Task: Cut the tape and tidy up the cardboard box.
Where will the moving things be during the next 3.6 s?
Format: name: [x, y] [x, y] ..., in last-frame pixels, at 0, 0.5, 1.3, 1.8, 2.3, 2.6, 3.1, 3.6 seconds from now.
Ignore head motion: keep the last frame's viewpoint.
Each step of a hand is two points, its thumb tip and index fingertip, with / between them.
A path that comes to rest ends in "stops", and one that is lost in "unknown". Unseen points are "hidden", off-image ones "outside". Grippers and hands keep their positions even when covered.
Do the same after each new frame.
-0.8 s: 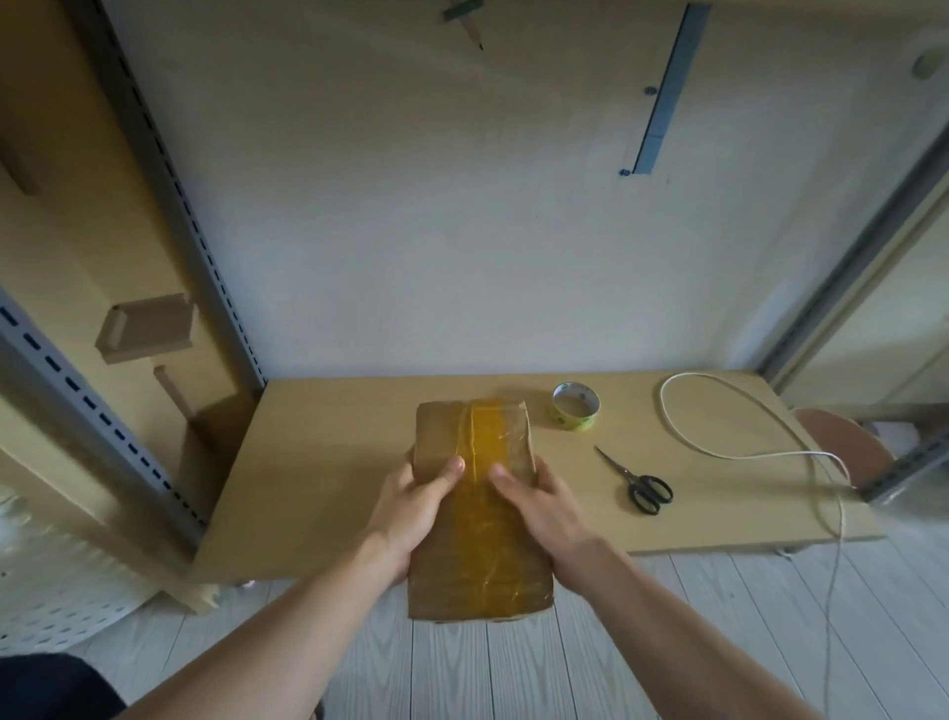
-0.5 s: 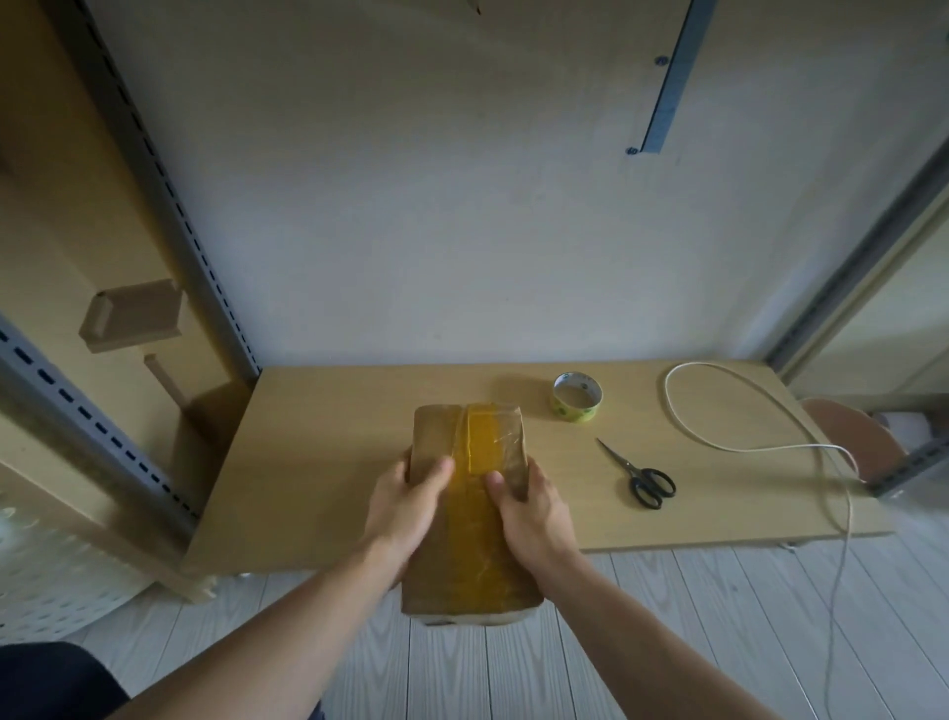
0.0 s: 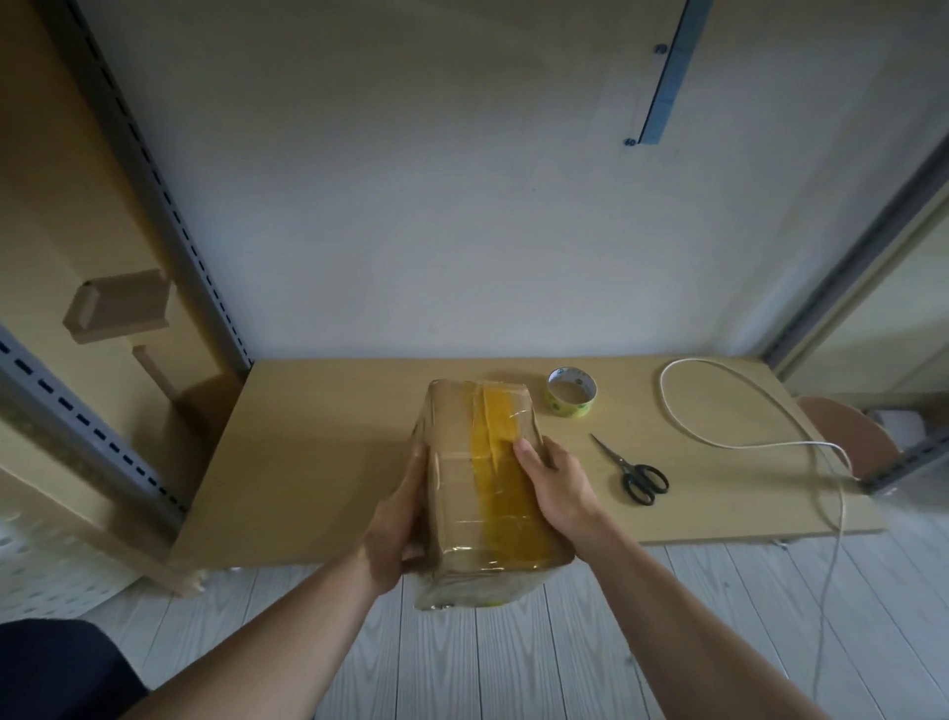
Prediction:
taped cardboard box: [486, 493] [462, 470] [454, 488] [457, 484] [434, 459] [456, 448] [461, 451] [462, 436]
left hand: [426, 433]/[428, 498] [361, 397]/[407, 418] [425, 409]/[435, 391] [421, 406]/[431, 400] [351, 458]/[381, 449] [401, 406]/[399, 407] [462, 454]/[409, 426] [443, 519]/[430, 472]
right hand: [516, 432]/[519, 437] [497, 446]/[498, 390] [462, 418]/[527, 385] [490, 330]/[497, 371] [476, 464]/[488, 462] [488, 427]/[520, 443] [476, 461]/[517, 424] [488, 513]/[507, 420]

